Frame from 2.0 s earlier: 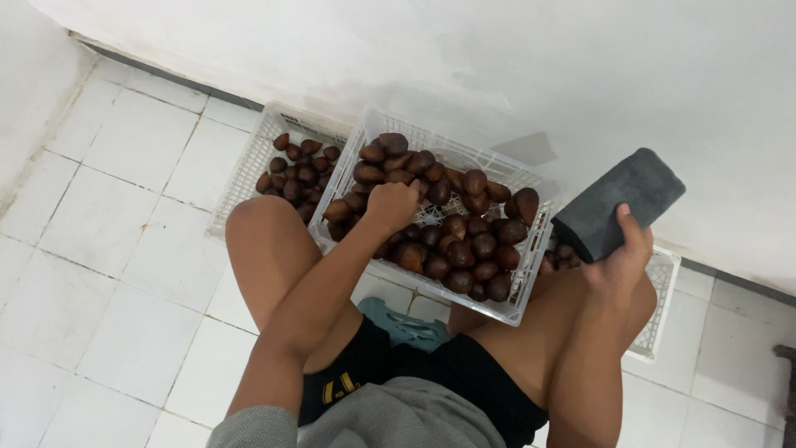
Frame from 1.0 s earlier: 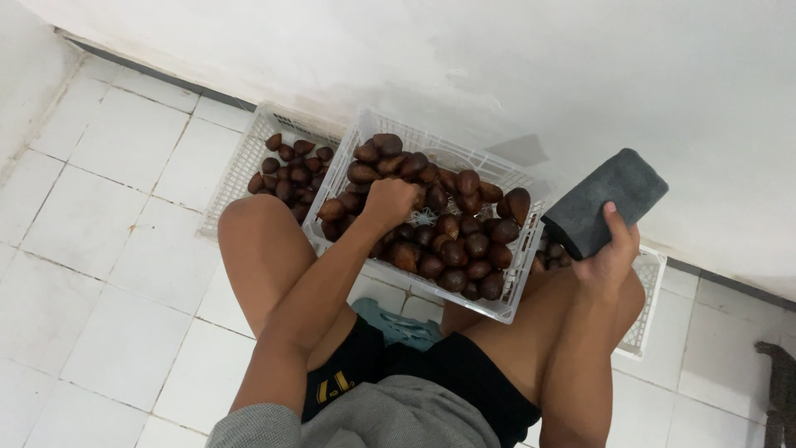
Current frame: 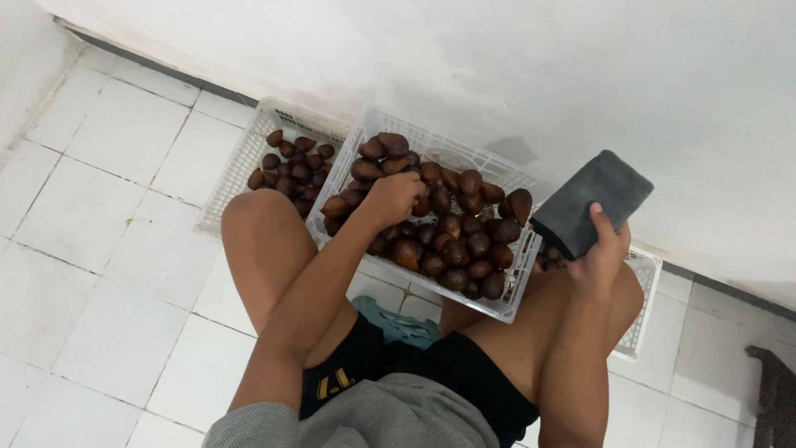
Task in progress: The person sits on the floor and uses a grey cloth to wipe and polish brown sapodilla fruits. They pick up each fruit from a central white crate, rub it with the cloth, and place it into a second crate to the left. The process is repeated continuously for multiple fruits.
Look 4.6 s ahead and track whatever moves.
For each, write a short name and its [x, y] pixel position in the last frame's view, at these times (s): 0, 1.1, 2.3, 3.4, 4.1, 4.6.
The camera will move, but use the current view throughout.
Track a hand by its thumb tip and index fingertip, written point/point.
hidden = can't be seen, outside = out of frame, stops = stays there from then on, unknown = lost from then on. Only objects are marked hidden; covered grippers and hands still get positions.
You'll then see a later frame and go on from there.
grey cloth: [592, 203] [482, 214] [472, 216] [476, 206] [477, 219] [469, 215]
brown sapodilla fruit: [420, 199] [457, 208] [457, 217] [450, 203] [470, 214] [460, 218]
left hand: [417, 197]/[418, 200] [455, 210]/[443, 198] [463, 223]/[446, 211] [452, 202]/[451, 199] [463, 223]/[472, 185] [452, 221]/[464, 210]
right hand: [592, 200]/[604, 197] [510, 208]/[495, 182] [500, 204]/[486, 192] [485, 231]/[492, 192] [501, 199]/[478, 194] [484, 211]/[482, 190]

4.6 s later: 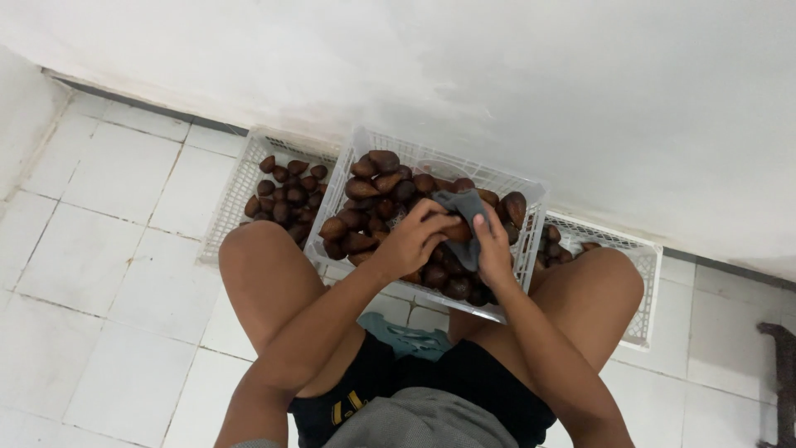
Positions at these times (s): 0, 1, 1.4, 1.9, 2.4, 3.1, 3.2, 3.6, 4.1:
grey cloth: [465, 224] [468, 222] [496, 217] [462, 227] [482, 215] [481, 216] [492, 213] [455, 216] [474, 223]
brown sapodilla fruit: [456, 229] [458, 230] [478, 216] [456, 230] [462, 219] [471, 218] [474, 214] [439, 220] [472, 226]
left hand: [448, 233]/[459, 221] [454, 236]/[467, 219] [449, 211]/[442, 204] [450, 238]/[462, 221] [446, 205]/[453, 228] [457, 231]/[458, 195] [453, 216]/[438, 206] [445, 221]/[449, 215] [447, 229]/[479, 223]
right hand: [479, 219]/[475, 198] [481, 209]/[475, 195] [513, 210]/[516, 193] [477, 210]/[469, 200] [486, 227]/[498, 193] [503, 202]/[488, 193] [513, 206]/[509, 189] [456, 233]/[462, 199] [499, 210]/[472, 208]

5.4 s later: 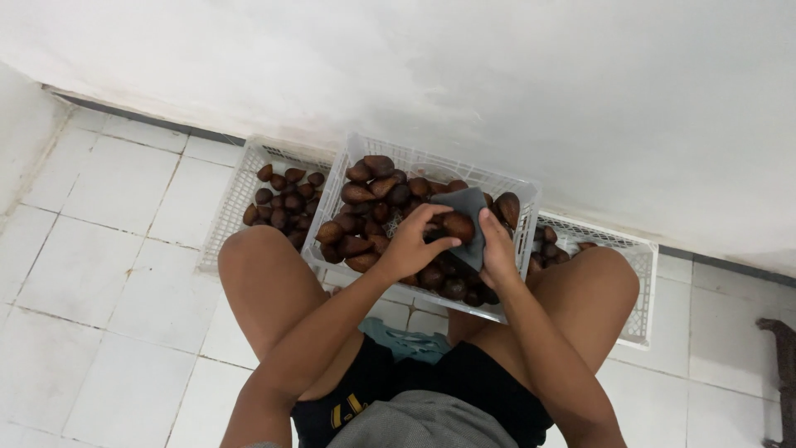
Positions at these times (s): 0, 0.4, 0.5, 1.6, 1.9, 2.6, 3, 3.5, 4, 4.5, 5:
grey cloth: [465, 224] [446, 214] [446, 214] [458, 222] [460, 225] [457, 224] [467, 220] [465, 219] [460, 221] [457, 221] [479, 218]
brown sapodilla fruit: [458, 227] [426, 217] [426, 218] [441, 213] [452, 222] [449, 232] [440, 212] [448, 222] [439, 220] [439, 221] [449, 215]
left hand: [459, 237]/[451, 208] [445, 223]/[446, 200] [444, 223]/[447, 199] [448, 225]/[433, 204] [449, 235]/[442, 209] [440, 227]/[451, 215] [436, 212]/[431, 199] [444, 222]/[447, 213] [443, 227]/[445, 206] [452, 226]/[440, 199] [441, 215]/[445, 200]
right hand: [487, 213]/[476, 203] [448, 242]/[454, 200] [448, 241]/[454, 200] [476, 216]/[476, 195] [471, 220]/[466, 208] [476, 215]/[462, 207] [467, 224]/[478, 206] [481, 211]/[477, 198] [459, 230]/[458, 215] [460, 239]/[462, 211] [478, 229]/[486, 209]

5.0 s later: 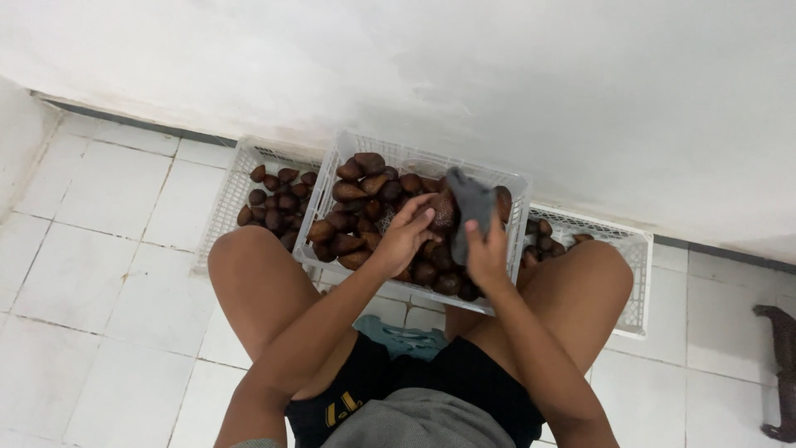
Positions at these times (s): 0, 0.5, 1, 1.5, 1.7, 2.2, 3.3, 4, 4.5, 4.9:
grey cloth: [470, 212] [471, 212] [457, 214] [447, 209] [459, 209] [451, 209] [461, 221] [445, 247] [419, 230] [306, 224]
brown sapodilla fruit: [440, 209] [444, 215] [438, 213] [432, 216] [434, 208] [426, 210] [449, 227] [428, 238] [392, 231] [267, 226]
left hand: [432, 210]/[437, 194] [428, 202]/[431, 200] [443, 224]/[432, 204] [427, 205]/[438, 196] [432, 216]/[438, 201] [435, 215]/[427, 199] [441, 230]/[428, 216] [412, 232]/[435, 221] [390, 245]/[383, 214] [249, 236]/[231, 210]
right hand: [469, 222]/[477, 202] [484, 205]/[482, 192] [457, 231]/[454, 219] [443, 230]/[458, 189] [461, 216]/[468, 196] [455, 222]/[452, 204] [485, 202]/[472, 200] [453, 228]/[441, 217] [406, 238]/[418, 206] [295, 226]/[303, 198]

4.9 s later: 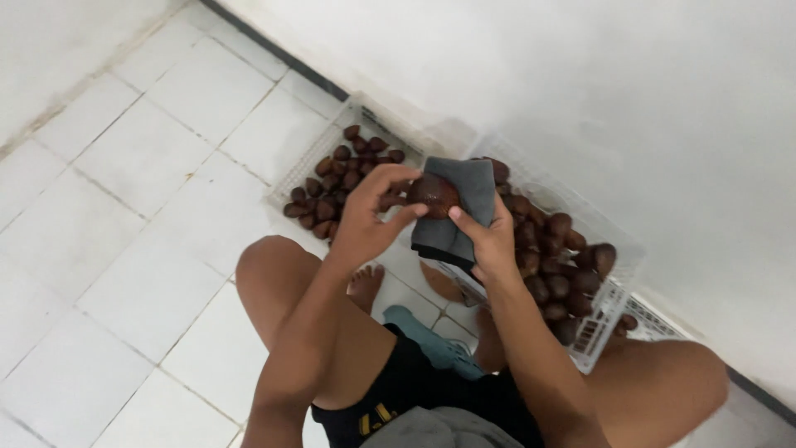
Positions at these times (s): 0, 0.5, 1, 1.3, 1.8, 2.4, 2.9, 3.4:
grey cloth: [456, 208] [346, 213] [347, 231] [365, 209] [346, 201] [389, 171] [564, 236] [660, 263]
brown sapodilla fruit: [432, 197] [340, 198] hidden hidden hidden hidden hidden hidden
left hand: [426, 201]/[421, 170] [294, 111]/[291, 105] [311, 121]/[298, 107] [316, 137]/[302, 122] [321, 143]/[305, 130] [399, 129]/[388, 133] [501, 230]/[508, 220] [525, 260]/[523, 255]
right hand: [449, 206]/[462, 183] [342, 199]/[349, 201] [354, 218]/[355, 224] [370, 203]/[365, 203] [348, 195]/[351, 199] [403, 175]/[413, 153] [579, 249]/[596, 224] [661, 277]/[675, 265]

